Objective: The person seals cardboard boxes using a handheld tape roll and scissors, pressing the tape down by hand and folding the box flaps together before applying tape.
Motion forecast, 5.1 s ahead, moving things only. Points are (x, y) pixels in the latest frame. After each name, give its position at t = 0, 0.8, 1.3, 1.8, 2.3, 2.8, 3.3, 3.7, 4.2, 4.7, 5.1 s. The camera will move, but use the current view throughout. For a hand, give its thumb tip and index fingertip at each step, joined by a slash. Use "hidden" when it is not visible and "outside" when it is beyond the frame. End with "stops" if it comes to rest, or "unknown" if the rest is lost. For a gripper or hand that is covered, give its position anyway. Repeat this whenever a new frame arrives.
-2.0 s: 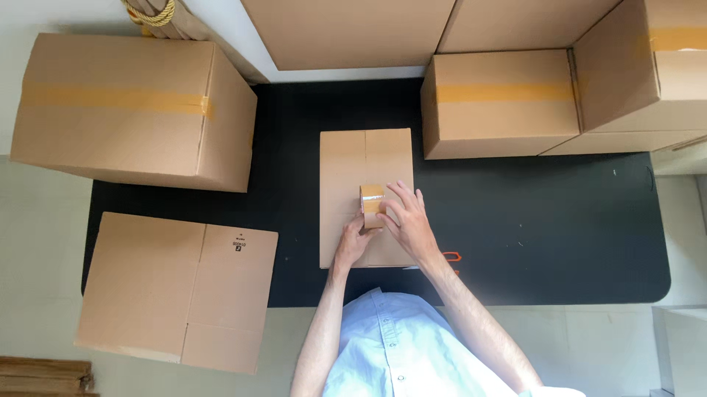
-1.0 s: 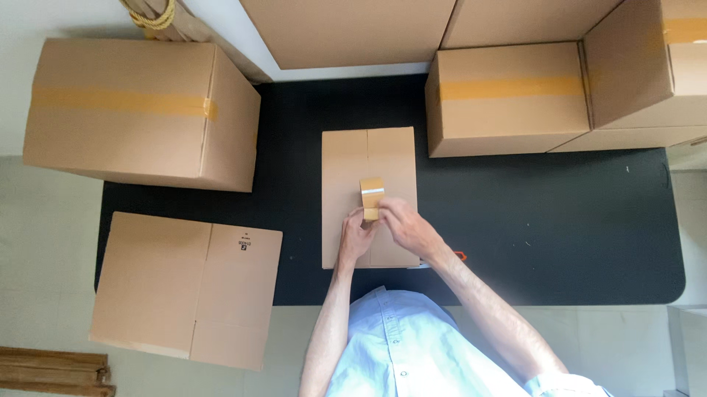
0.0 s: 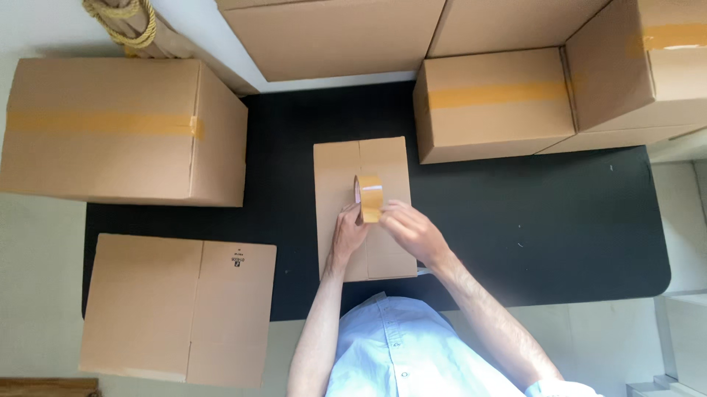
roll of brown packing tape: (369, 200) (359, 195) (356, 183) (359, 179) (365, 189) (363, 201) stops
left hand: (374, 214)/(374, 209) (362, 217)/(365, 219) (363, 201)/(368, 203) (368, 196)/(371, 206) (377, 196)/(370, 212) (365, 186)/(379, 204) (362, 184)/(377, 198) (361, 190)/(382, 208) stops
right hand: (382, 227)/(380, 224) (368, 226)/(367, 225) (369, 177)/(359, 153) (358, 189)/(347, 184) (364, 114)/(356, 88) (355, 127)/(354, 108) (356, 141)/(358, 127) (356, 138)/(359, 127) (356, 146)/(362, 136) (356, 120)/(354, 132) (360, 129)/(378, 155)

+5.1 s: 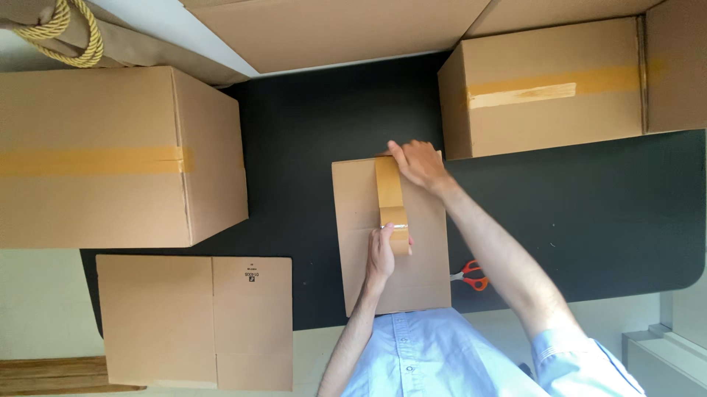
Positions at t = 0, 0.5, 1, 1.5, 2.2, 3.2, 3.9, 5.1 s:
small cardboard box: (391, 234) (391, 234) (390, 231) (386, 215) (386, 208) (390, 210) (387, 197) (388, 200)
roll of brown packing tape: (394, 230) (397, 229) (392, 223) (390, 207) (394, 233) (401, 256) (410, 302) (418, 328)
left hand: (390, 222)/(411, 245) (393, 232)/(402, 225) (401, 312)/(409, 285) (403, 294)/(410, 267) (402, 283)/(406, 258) (405, 281)/(402, 253) (401, 272)/(404, 245) (404, 267)/(405, 243)
right hand: (385, 145)/(404, 169) (438, 212)/(414, 221) (389, 248)/(385, 234) (383, 234)/(383, 223) (390, 257)/(387, 237) (400, 263)/(397, 259) (411, 291)/(404, 299) (421, 311)/(416, 329)

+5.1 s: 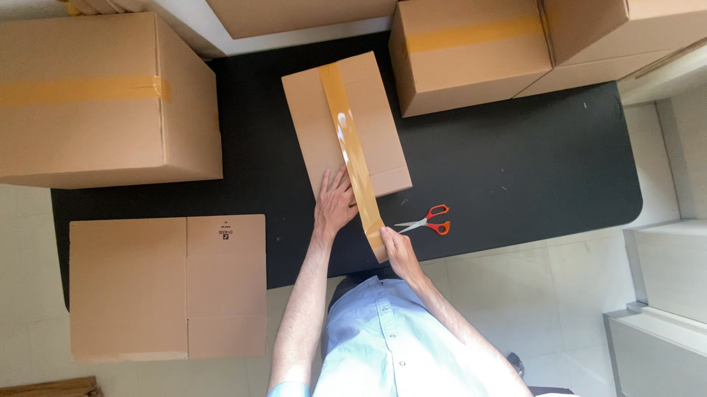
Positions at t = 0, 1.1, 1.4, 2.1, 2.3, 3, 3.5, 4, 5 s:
roll of brown packing tape: (380, 245) (382, 245) (381, 244) (371, 224) (372, 219) (372, 219) (371, 220) (374, 223) (372, 230)
orange-handled scissors: (426, 222) (426, 222) (426, 222) (426, 222) (426, 222) (427, 219) (426, 223) (416, 216) (396, 207)
left hand: (368, 202)/(366, 178) (362, 205)/(345, 161) (355, 190)/(343, 160) (375, 199)/(340, 158) (376, 199)/(341, 158) (401, 223)/(396, 234) (371, 223)/(364, 224) (377, 227)/(373, 225) (375, 228)/(370, 222)
right hand: (382, 228)/(380, 249) (386, 233)/(387, 250) (384, 232)/(385, 248) (376, 222)/(374, 229) (382, 218)/(379, 216) (437, 232)/(438, 213) (432, 239)/(432, 228) (421, 232)/(416, 223) (405, 224)/(410, 206)

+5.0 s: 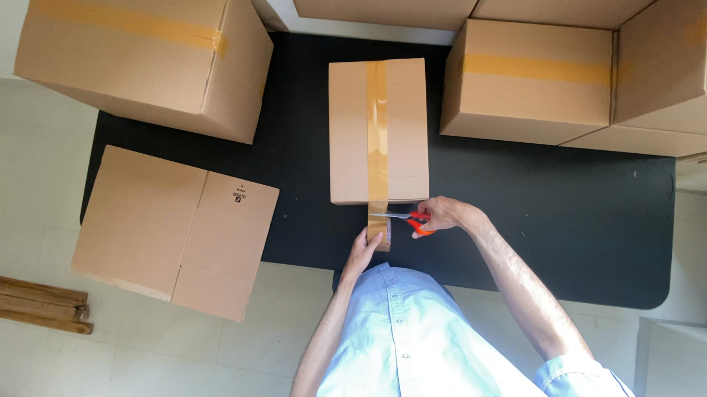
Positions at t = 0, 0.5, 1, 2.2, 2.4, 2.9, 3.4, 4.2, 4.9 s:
roll of brown packing tape: (379, 234) (378, 235) (372, 242) (291, 229) stops
orange-handled scissors: (409, 218) (409, 217) (413, 228) (437, 240) stops
left hand: (382, 232)/(380, 226) (382, 233)/(378, 227) (380, 244)/(367, 236) (364, 206)/(347, 189) (378, 201)/(355, 176) (376, 205)/(360, 181) (375, 204)/(358, 179) (375, 204)/(360, 180) (356, 150)/(353, 128)
right hand: (413, 237)/(423, 221) (414, 232)/(419, 222) (420, 242)/(424, 232) (381, 207)/(395, 193) (382, 205)/(397, 193) (384, 205)/(396, 194) (381, 203)/(398, 192) (387, 203)/(397, 192) (362, 175)/(358, 152)

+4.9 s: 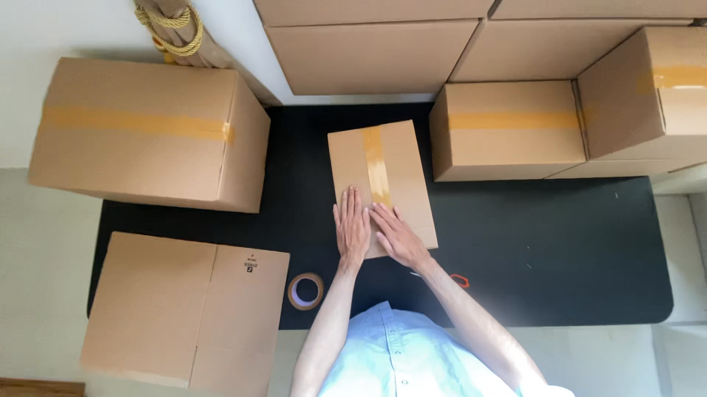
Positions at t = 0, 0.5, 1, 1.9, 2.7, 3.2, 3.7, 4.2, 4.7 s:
small cardboard box: (382, 190) (382, 190) (382, 190) (380, 215) (375, 229) (390, 233) (474, 232) (596, 167) (600, 125)
left hand: (365, 210)/(359, 189) (363, 209)/(360, 190) (358, 210)/(355, 192) (352, 247)/(331, 238) (289, 236)/(293, 233) (317, 250)/(312, 237) (373, 238)/(368, 217) (459, 182)/(438, 154) (497, 169)/(452, 134)
right hand: (374, 233)/(367, 212) (373, 191)/(361, 171) (383, 145)/(374, 119) (418, 253)/(450, 239) (439, 256)/(423, 253) (465, 267)/(450, 258) (547, 284)/(524, 264) (685, 206)/(639, 183) (611, 180)/(642, 155)

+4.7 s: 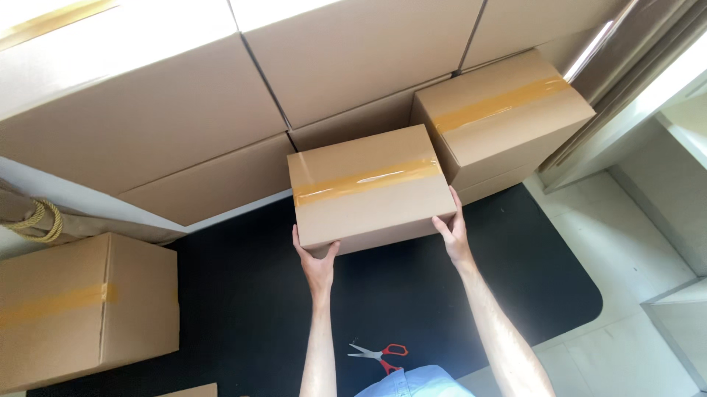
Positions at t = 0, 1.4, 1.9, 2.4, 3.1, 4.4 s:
small cardboard box: (371, 189) (370, 159) (376, 157) (346, 154) stops
flattened cardboard box with logo: (193, 391) (193, 391) (193, 391) (193, 391) (193, 391) outside
left hand: (341, 240)/(294, 224) (343, 228)/(309, 223) (346, 223)/(318, 217) (339, 312)/(340, 305) outside outside
right hand: (432, 217)/(450, 187) (425, 204)/(452, 188) (405, 213)/(429, 198) (412, 287)/(416, 272) (308, 351)/(301, 354) (233, 378)/(220, 349)

